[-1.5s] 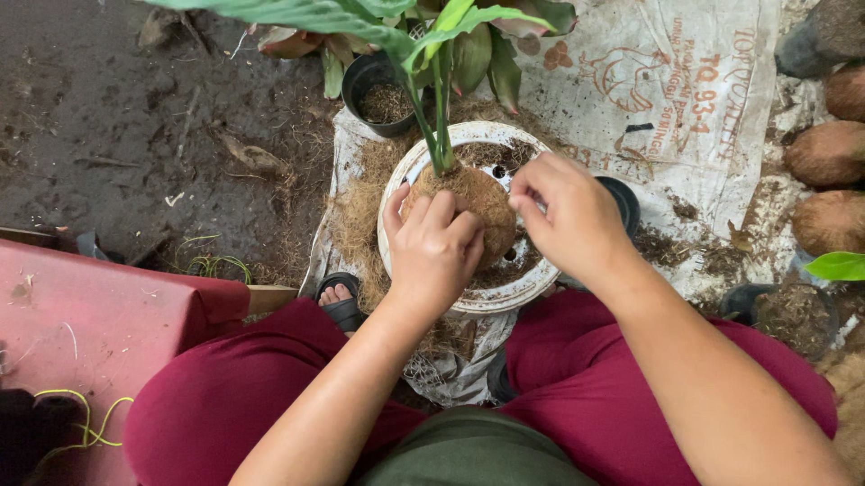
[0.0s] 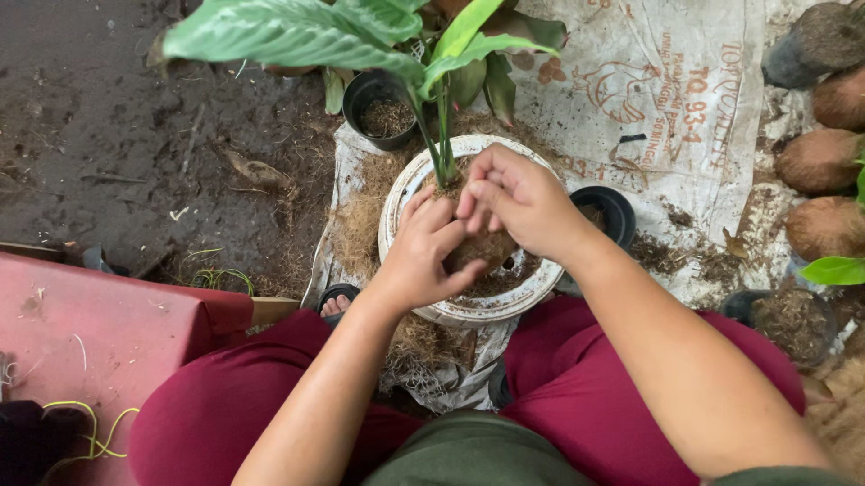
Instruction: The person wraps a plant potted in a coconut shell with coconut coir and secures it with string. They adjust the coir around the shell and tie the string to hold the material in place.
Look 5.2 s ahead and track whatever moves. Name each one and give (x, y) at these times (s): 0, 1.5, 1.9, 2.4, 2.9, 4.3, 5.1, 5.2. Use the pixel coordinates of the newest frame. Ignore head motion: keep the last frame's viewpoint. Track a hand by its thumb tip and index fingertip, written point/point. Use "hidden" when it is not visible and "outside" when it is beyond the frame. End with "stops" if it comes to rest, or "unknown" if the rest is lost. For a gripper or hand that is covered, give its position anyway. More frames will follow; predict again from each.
leafy plant in coir-wrapped coconut ball: (466, 225) (458, 234) (445, 236) (443, 233) (448, 232) stops
left hand: (476, 267)/(464, 239) (457, 247)/(426, 180) (443, 233)/(406, 172) (452, 236)/(448, 223) (449, 232)/(442, 228) (448, 227)/(442, 223) stops
right hand: (473, 188)/(474, 190) (488, 212)/(494, 215) (475, 222)/(482, 217) (471, 222)/(479, 214) (471, 215)/(478, 208) (467, 229)/(469, 222) stops

